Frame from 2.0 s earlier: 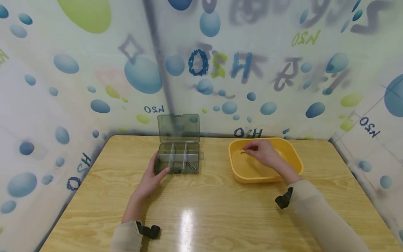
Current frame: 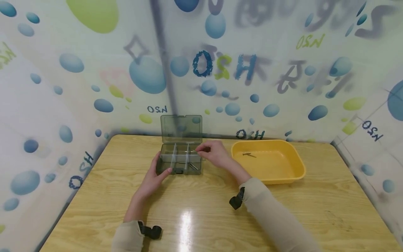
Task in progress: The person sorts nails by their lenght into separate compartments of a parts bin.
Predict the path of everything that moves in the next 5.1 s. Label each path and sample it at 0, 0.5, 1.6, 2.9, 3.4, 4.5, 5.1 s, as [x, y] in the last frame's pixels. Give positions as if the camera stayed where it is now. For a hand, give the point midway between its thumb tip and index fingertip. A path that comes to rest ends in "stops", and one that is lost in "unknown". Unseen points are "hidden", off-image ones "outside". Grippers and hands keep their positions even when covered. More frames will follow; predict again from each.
small dark metal nail: [195, 151] [181, 157] [180, 164] stops
right hand: [194, 153] [180, 158] [193, 149] [241, 146] [248, 151] [251, 155] [251, 156]

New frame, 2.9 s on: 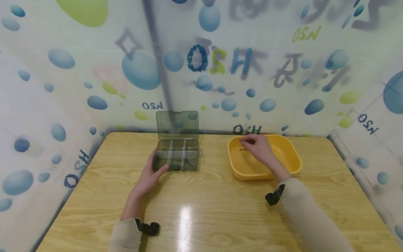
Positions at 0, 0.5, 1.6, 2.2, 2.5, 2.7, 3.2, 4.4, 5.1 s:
small dark metal nail: [249, 151] [249, 151] [249, 151] [248, 150] [247, 150] [247, 151] [243, 148] [223, 136] [195, 146]
right hand: [237, 142] [244, 146] [247, 150] [247, 151] [247, 152] [247, 152] [243, 150] [223, 139] [195, 148]

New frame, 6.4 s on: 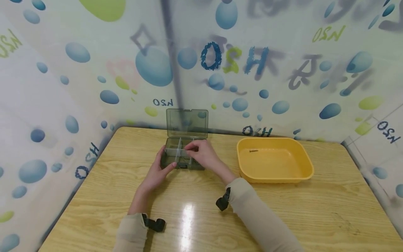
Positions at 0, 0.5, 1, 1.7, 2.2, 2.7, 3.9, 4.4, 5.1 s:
small dark metal nail: [254, 151] [254, 151] [254, 151] [254, 151] [254, 151] [255, 153] [253, 153] [246, 147] [226, 142]
right hand: [182, 151] [193, 145] [217, 139] [246, 145] [252, 150] [252, 154] [251, 154] [245, 149] [224, 144]

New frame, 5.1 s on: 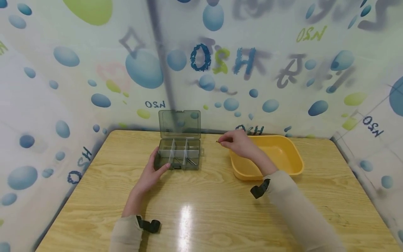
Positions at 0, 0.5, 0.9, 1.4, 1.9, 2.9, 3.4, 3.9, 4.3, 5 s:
hinged lid of translucent gray parts bin: [180, 122] [180, 122] [180, 122] [180, 122] [180, 122] [180, 122] [180, 122] [179, 122] [178, 124] [178, 135]
small dark metal nail: [217, 141] [195, 145] [182, 150] [177, 153] hidden hidden hidden hidden hidden hidden
right hand: [216, 144] [194, 146] [179, 151] [174, 152] [182, 147] [196, 125] [194, 125] [193, 123] [193, 124] [193, 132]

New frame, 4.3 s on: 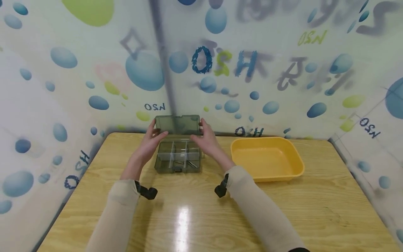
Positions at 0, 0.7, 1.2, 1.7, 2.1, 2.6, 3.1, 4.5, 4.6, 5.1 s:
hinged lid of translucent gray parts bin: [178, 126] [179, 137] [178, 148] [179, 152] stops
left hand: [156, 124] [156, 134] [158, 144] [164, 153] [165, 155] [165, 154] [166, 160] stops
right hand: [193, 126] [194, 135] [190, 150] [186, 162] [186, 165] [186, 166] [185, 165] [183, 166] [184, 167] [180, 163]

